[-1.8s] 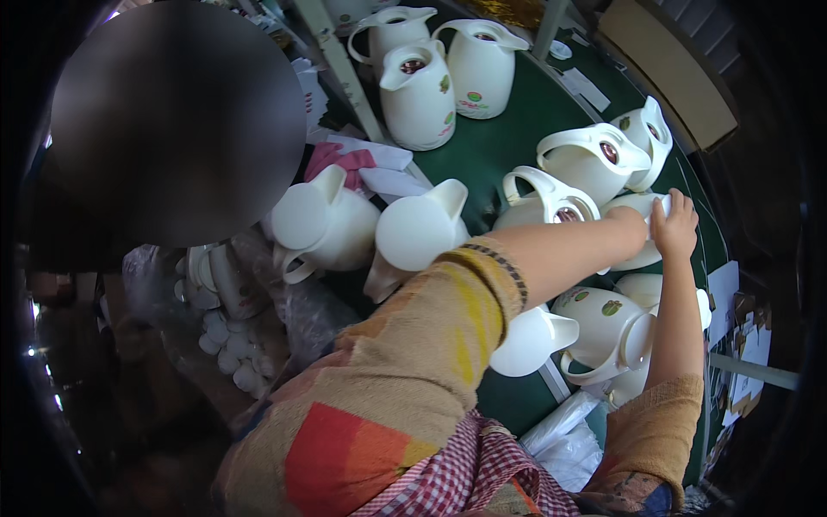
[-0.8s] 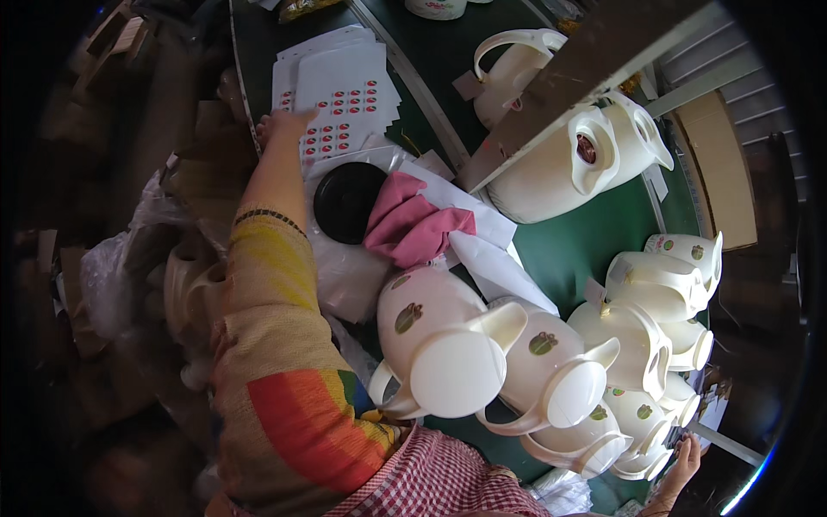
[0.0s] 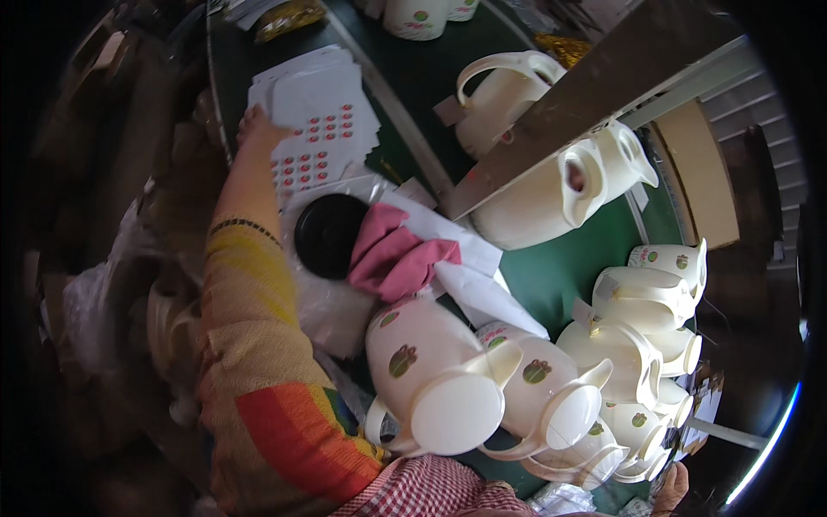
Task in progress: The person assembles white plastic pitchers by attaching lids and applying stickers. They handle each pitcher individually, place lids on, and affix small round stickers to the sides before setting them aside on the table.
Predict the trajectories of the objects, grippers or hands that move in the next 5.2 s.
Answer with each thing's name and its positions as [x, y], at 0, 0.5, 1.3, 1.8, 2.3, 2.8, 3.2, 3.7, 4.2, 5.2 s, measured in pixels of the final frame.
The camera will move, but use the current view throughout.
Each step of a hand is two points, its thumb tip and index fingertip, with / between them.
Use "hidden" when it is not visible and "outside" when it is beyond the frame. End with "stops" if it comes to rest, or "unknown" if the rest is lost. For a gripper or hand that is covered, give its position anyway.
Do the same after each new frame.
partly used sticker sheet: [314, 106] [334, 107] [172, 32] [659, 459] [550, 449] [525, 455] [523, 451] [531, 462] stops
full sticker sheet: [304, 165] [311, 169] [261, 51] outside [553, 509] outside stops
left hand: [289, 130]/[259, 104] [291, 148]/[276, 113] [160, 59]/[157, 57] outside/[560, 516] [518, 484]/[517, 470] [506, 458]/[506, 444] [505, 466]/[501, 456] [510, 479]/[508, 465] stops
right hand: [675, 472]/[673, 464] [659, 499]/[659, 496] [652, 490]/[652, 486] outside/[604, 489] [557, 506]/[554, 502] [519, 498]/[536, 489] [501, 486]/[514, 479] [510, 495]/[511, 491] [508, 494]/[508, 491] [529, 495]/[540, 489]

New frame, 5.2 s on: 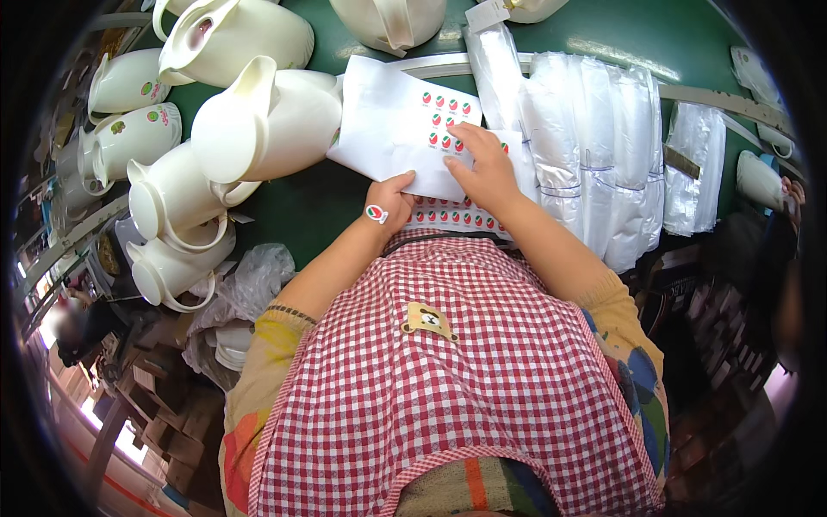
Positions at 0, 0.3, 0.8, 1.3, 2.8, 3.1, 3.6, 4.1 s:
partly used sticker sheet: [404, 127] [402, 133] [406, 128] [411, 118] [413, 131] [416, 129] [434, 102] [427, 119]
left hand: [411, 171]/[413, 158] [409, 179]/[417, 159] [412, 180]/[418, 169] [423, 181]/[428, 166] [414, 203]/[430, 182] [411, 205]/[431, 180] [437, 179]/[440, 165] [425, 185]/[447, 155]
right hand: [447, 157]/[451, 136] [438, 163]/[440, 146] [463, 153]/[462, 147] [429, 195]/[421, 182] [479, 175]/[482, 164] [480, 179]/[479, 173] [412, 236]/[406, 226] [486, 183]/[499, 146]

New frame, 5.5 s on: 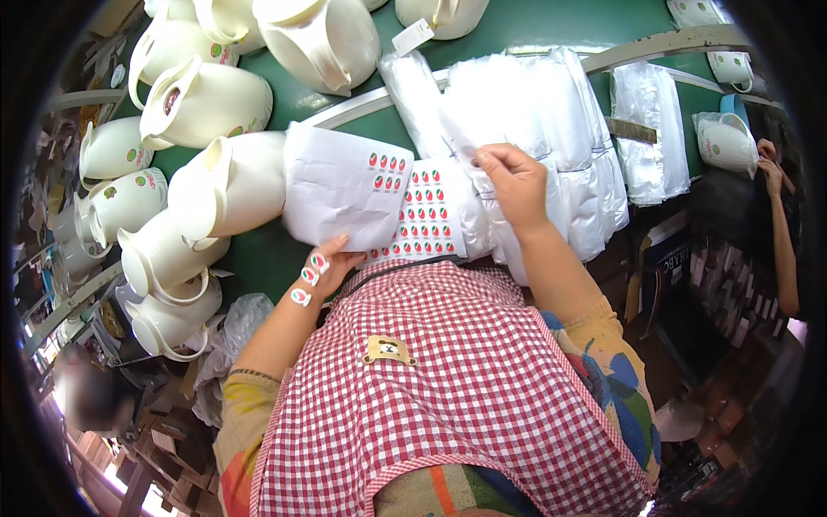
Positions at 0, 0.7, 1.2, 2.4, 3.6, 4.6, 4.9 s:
white lidded pitcher: [442, 16] outside [537, 91] [534, 91] outside outside outside
left hand: [344, 239]/[355, 232] outside outside outside/[529, 1] [623, 41]/[608, 24] [332, 51]/[320, 40] [340, 65]/[320, 51]
right hand: [478, 158]/[474, 156] [558, 180]/[559, 179] [606, 158]/[616, 155] [587, 145]/[590, 133] outside/[610, 6] [356, 98]/[342, 92] [354, 113]/[349, 113]

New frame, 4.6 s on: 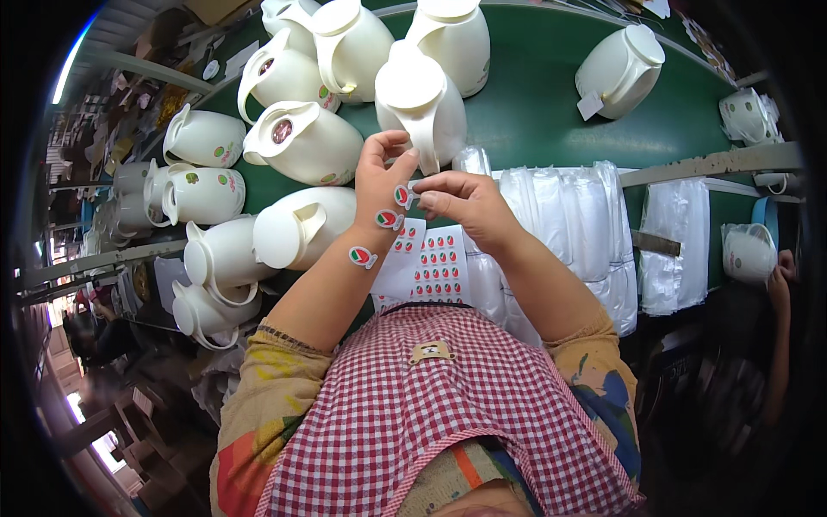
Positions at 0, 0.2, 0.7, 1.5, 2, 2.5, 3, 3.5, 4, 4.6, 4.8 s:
white lidded pitcher: [420, 107] [420, 107] [421, 110] [457, 181] [453, 176] [454, 186] [559, 87] [566, 48] [571, 58] stops
left hand: [413, 152]/[404, 137] [416, 164]/[403, 146] [431, 163]/[435, 159] [423, 120]/[436, 118] [423, 122]/[435, 119] [434, 128]/[442, 127] [601, 135]/[600, 115] [591, 94]/[583, 72] [543, 87]/[538, 61] [514, 72]/[513, 46] [420, 44]/[404, 38]
right hand: [423, 202]/[414, 191] [419, 211]/[416, 209] [481, 201]/[480, 200] [505, 244]/[490, 246] [484, 232]/[477, 236] [483, 229]/[506, 240] [579, 230]/[576, 234] [561, 242]/[559, 242] [533, 129]/[530, 120] [524, 143]/[524, 147] [538, 167]/[537, 169]

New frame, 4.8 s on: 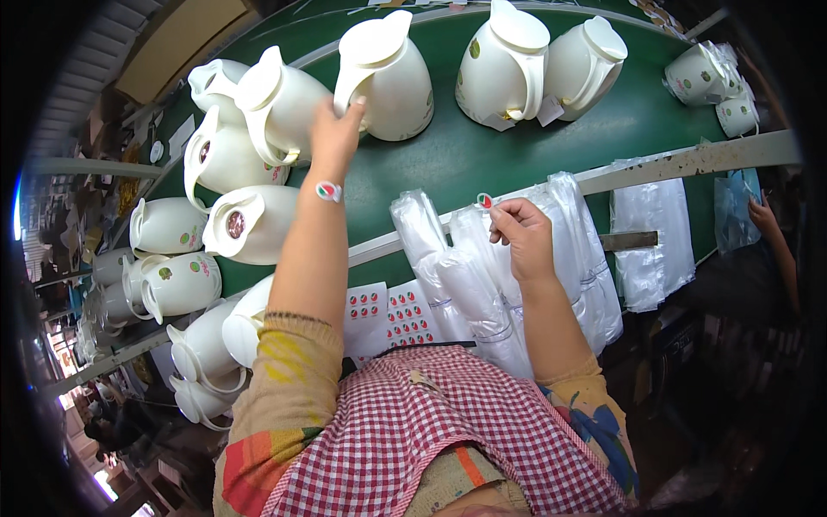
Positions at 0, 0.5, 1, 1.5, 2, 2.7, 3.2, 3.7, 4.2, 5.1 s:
white lidded pitcher: [386, 80] [436, 184] [451, 205] [447, 204] [409, 79] [430, 48] stops
white lidded pitcher: [282, 109] [282, 109] [282, 109] [282, 109] [282, 109] [282, 109] [282, 109] [306, 101] [426, 192] [436, 215]
left hand: [347, 100]/[330, 97] [376, 116]/[399, 118] [400, 150]/[415, 148] [414, 158]/[423, 159] [464, 81]/[451, 60] [451, 92]/[432, 75] [428, 119]/[421, 89] [302, 100]/[303, 104] [347, 117]/[370, 119] [390, 139]/[411, 142]
right hand: [490, 212]/[489, 214] [496, 253]/[492, 257] [481, 278]/[476, 283] [474, 271]/[489, 281] [530, 275]/[531, 286] [445, 208]/[442, 193] [403, 222]/[403, 224] [437, 233]/[435, 232] [458, 261]/[451, 259] [472, 256]/[473, 262]

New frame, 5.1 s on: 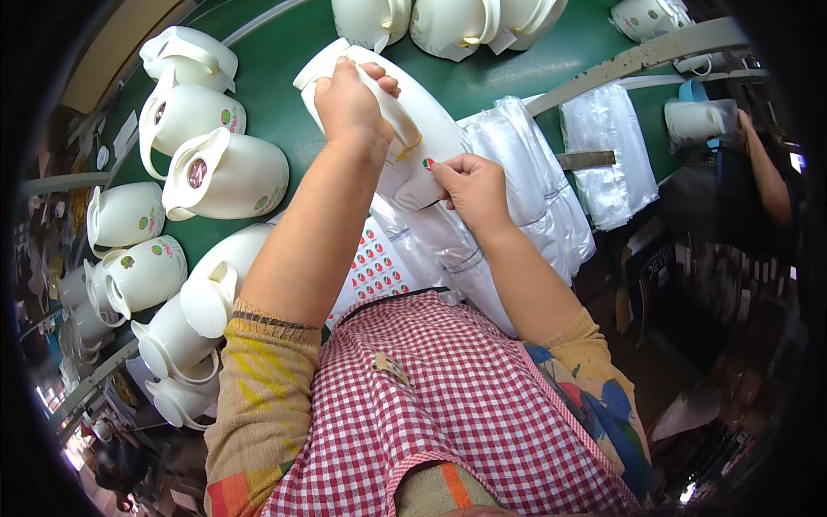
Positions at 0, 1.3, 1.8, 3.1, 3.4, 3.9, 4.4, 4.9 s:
partly used sticker sheet: [321, 266] [321, 266] hidden [312, 319] [339, 336] stops
white lidded pitcher: [454, 25] outside outside hidden hidden hidden hidden hidden
white lidded pitcher: [392, 123] [437, 48] [451, 25] [461, 55] stops
left hand: [340, 61]/[360, 63] [462, 106]/[461, 83] [505, 72]/[501, 51] [314, 351]/[266, 344] [349, 299]/[349, 277] [356, 289]/[356, 260] [359, 293]/[359, 260] [355, 297]/[358, 259]
right hand: [432, 168]/[435, 176] [476, 19]/[491, 12] outside [346, 251]/[338, 251] [364, 249]/[352, 245] [376, 289]/[366, 272] [375, 278]/[369, 267] [378, 273]/[372, 268]

